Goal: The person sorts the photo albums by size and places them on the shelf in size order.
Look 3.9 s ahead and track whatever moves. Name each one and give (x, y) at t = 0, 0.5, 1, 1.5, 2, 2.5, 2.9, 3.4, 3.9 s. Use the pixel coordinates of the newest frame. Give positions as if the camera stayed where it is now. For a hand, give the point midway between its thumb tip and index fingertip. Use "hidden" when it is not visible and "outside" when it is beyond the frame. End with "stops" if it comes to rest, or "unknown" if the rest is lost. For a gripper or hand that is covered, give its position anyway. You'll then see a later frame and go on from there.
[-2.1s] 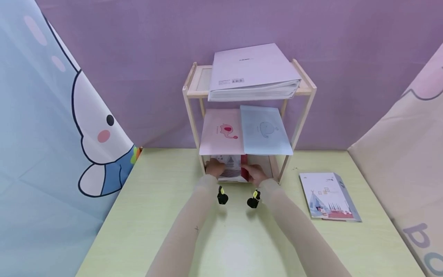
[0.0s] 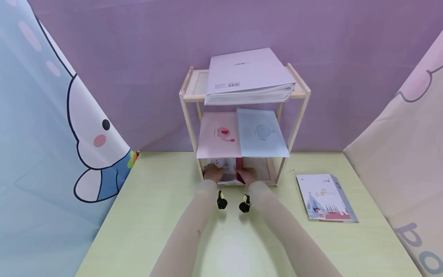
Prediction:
left hand: (216, 170) (215, 169) (216, 169) (215, 168) (215, 168) (217, 168) (219, 168) (222, 173) (226, 176)
right hand: (236, 170) (235, 171) (236, 172) (236, 172) (237, 171) (238, 170) (240, 173) (239, 179) (242, 190)

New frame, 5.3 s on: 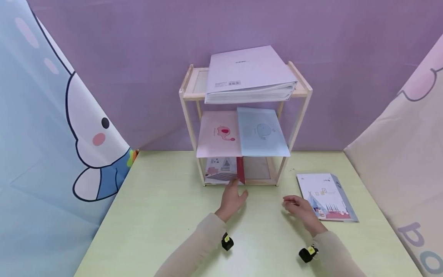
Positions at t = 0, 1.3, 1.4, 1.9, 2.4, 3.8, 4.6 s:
left hand: (242, 185) (261, 197) (262, 197) (266, 196) (271, 196) (288, 201) (287, 203)
right hand: (283, 202) (338, 197) (339, 198) (344, 201) (347, 203) (345, 207) (347, 205)

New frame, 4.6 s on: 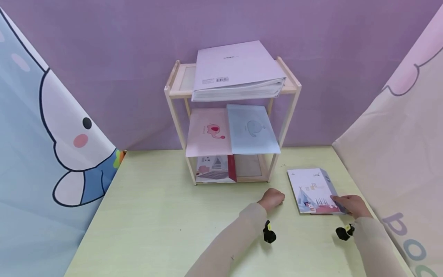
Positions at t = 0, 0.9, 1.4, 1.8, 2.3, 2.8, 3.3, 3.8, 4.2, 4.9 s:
left hand: (279, 200) (287, 199) (292, 201) (294, 199) (294, 199) (296, 201) (299, 205) (296, 207) (295, 207) (290, 206)
right hand: (337, 199) (340, 197) (340, 198) (339, 199) (338, 199) (338, 198) (336, 198) (335, 199) (332, 200) (325, 202)

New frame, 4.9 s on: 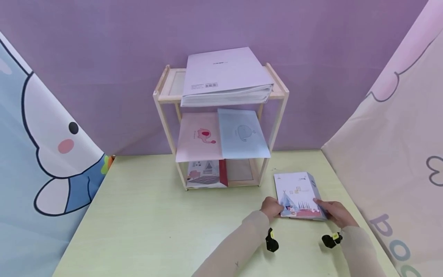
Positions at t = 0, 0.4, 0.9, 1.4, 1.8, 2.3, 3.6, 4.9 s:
small illustrated album with blue spine: (298, 195) (298, 197) (295, 197) (292, 199) (291, 200) (288, 203) (270, 210) (246, 205)
left hand: (281, 209) (278, 208) (277, 209) (274, 211) (272, 212) (268, 216) (251, 224) (225, 221)
right hand: (315, 204) (311, 206) (310, 206) (307, 209) (306, 210) (304, 213) (286, 219) (260, 213)

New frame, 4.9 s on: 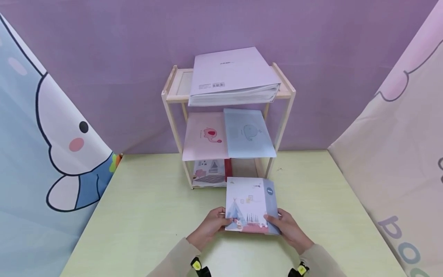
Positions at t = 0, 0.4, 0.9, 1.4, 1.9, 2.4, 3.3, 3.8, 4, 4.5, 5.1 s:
small illustrated album with blue spine: (251, 205) (247, 200) (244, 197) (242, 189) (240, 181) (240, 177) (238, 171) (237, 168) stops
left hand: (230, 219) (226, 215) (224, 211) (222, 202) (220, 194) (220, 187) (219, 175) (218, 170) (217, 169) stops
right hand: (265, 212) (260, 208) (257, 204) (254, 195) (253, 188) (253, 181) (249, 171) (248, 166) (248, 164) (247, 160) (249, 159)

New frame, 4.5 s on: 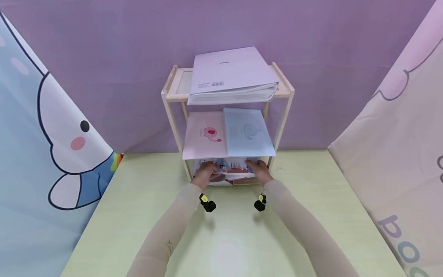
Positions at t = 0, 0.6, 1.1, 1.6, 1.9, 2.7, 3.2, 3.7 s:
left hand: (216, 166) (217, 165) (217, 165) (221, 167) (222, 168) stops
right hand: (247, 160) (249, 159) (249, 163) (250, 166) (250, 168) (252, 173) (250, 168) (247, 173)

